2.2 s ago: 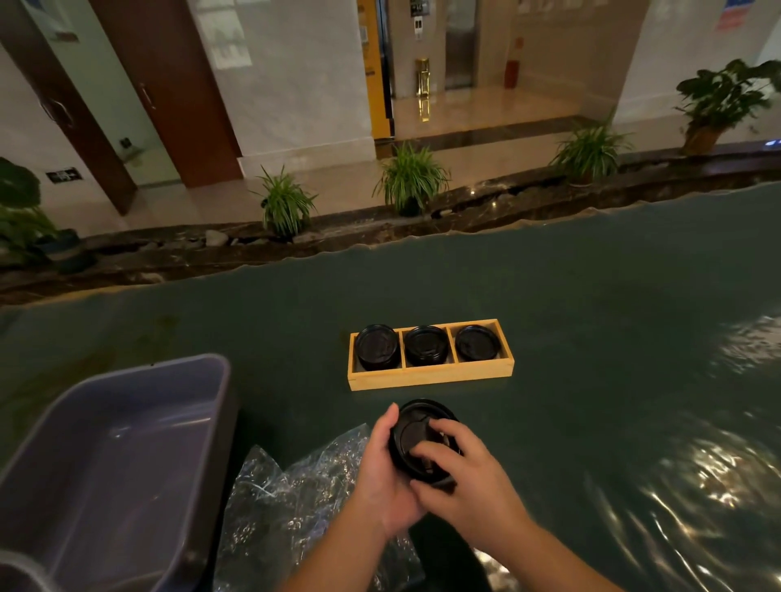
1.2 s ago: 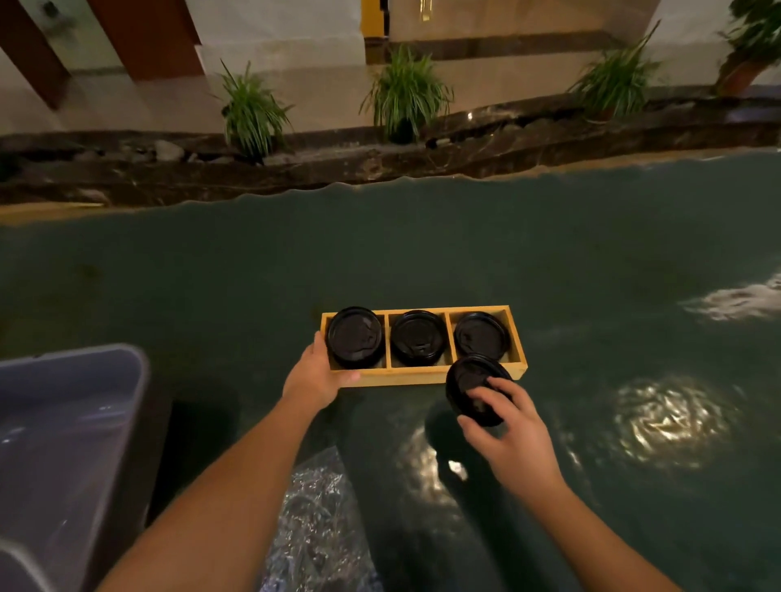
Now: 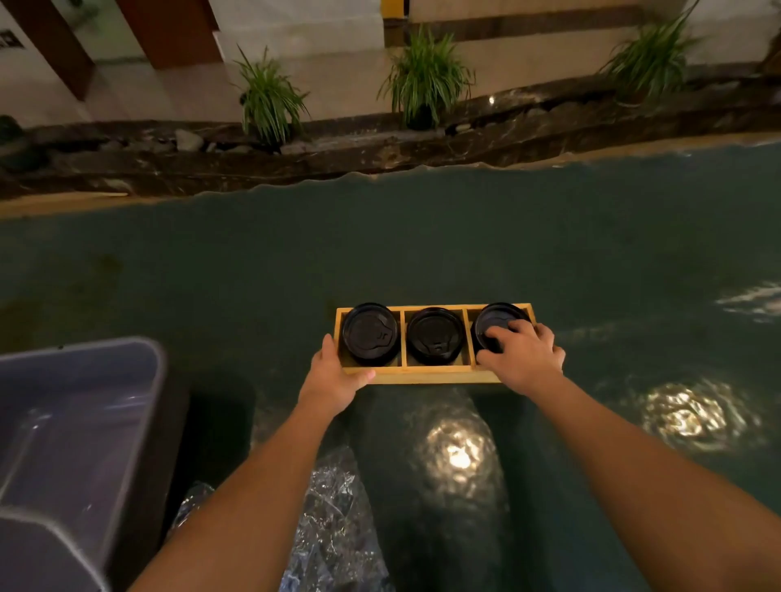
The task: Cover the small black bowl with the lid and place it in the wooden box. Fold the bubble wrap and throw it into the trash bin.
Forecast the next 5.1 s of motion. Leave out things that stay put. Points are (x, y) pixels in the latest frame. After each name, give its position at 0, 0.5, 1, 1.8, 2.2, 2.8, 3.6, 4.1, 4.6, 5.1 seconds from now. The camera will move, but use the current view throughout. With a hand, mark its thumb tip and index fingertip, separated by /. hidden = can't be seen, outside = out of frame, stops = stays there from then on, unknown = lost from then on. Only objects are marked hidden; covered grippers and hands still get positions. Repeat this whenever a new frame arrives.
black round lidded bowl: (500, 328) (509, 351) stops
clear bubble wrap sheet: (311, 537) (299, 550) (297, 591) outside hidden hidden hidden hidden hidden hidden
left hand: (372, 368)/(329, 334) (319, 476)/(298, 482) (323, 496)/(312, 516) unknown
right hand: (480, 355)/(484, 333) (467, 396)/(474, 370) (394, 519)/(407, 441) unknown

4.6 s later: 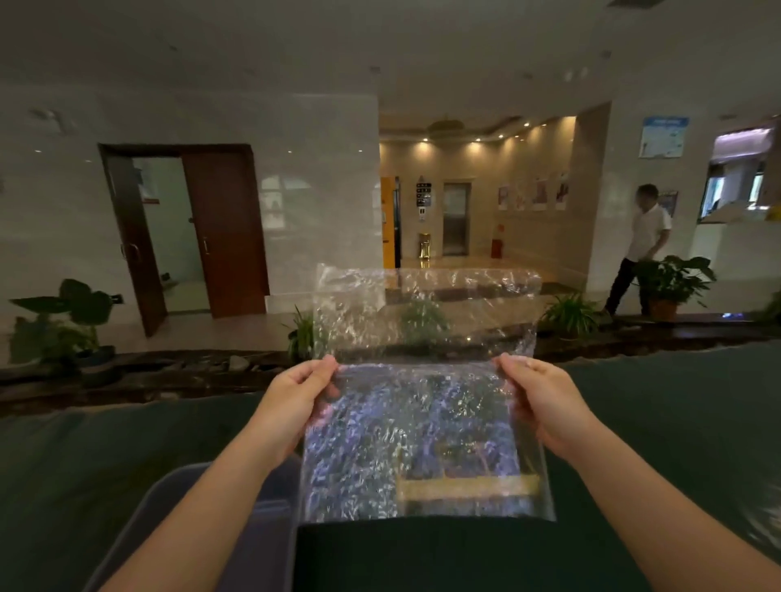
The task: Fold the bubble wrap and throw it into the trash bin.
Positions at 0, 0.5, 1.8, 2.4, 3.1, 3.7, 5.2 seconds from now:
clear bubble wrap sheet: (423, 393) (427, 385) (431, 500) (436, 545) (429, 510) (437, 501) (442, 528)
left hand: (332, 360)/(347, 373) (321, 365)/(336, 373) (338, 469)/(340, 444) (348, 497)/(361, 472) (395, 476)/(404, 476) (387, 492)/(399, 480) (395, 492)/(375, 441)
right hand: (501, 360)/(489, 368) (498, 383)/(487, 386) (522, 467)/(513, 426) (516, 483)/(509, 480) (486, 469)/(445, 483) (468, 502)/(461, 494) (472, 526)/(456, 520)

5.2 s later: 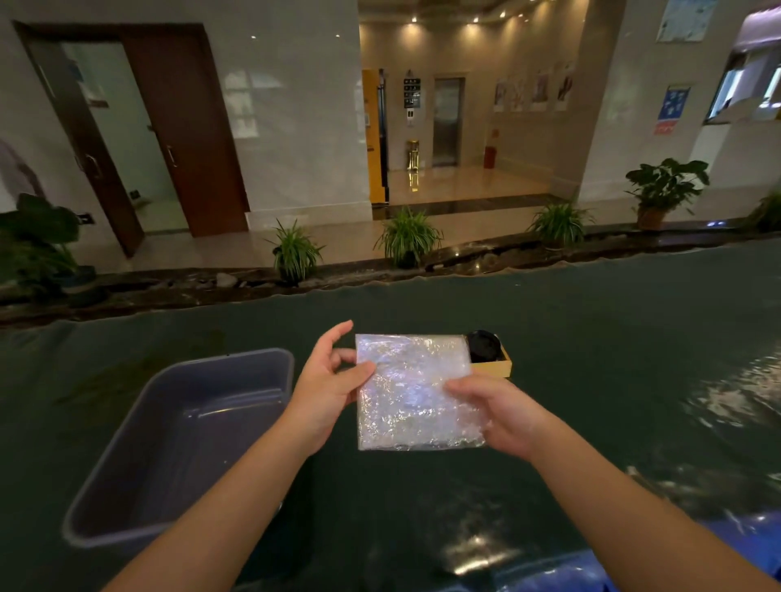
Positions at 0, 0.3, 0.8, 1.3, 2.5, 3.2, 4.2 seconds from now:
clear bubble wrap sheet: (416, 392) (416, 386) (419, 383) (433, 394) (623, 477) outside outside
left hand: (373, 365)/(353, 322) (384, 383)/(390, 378) (379, 386)/(398, 381) (380, 384)/(384, 388) (584, 465)/(597, 436) outside outside
right hand: (443, 388)/(430, 386) (441, 387)/(430, 368) (445, 389)/(436, 364) (460, 385)/(464, 376) (657, 510)/(652, 488) outside outside

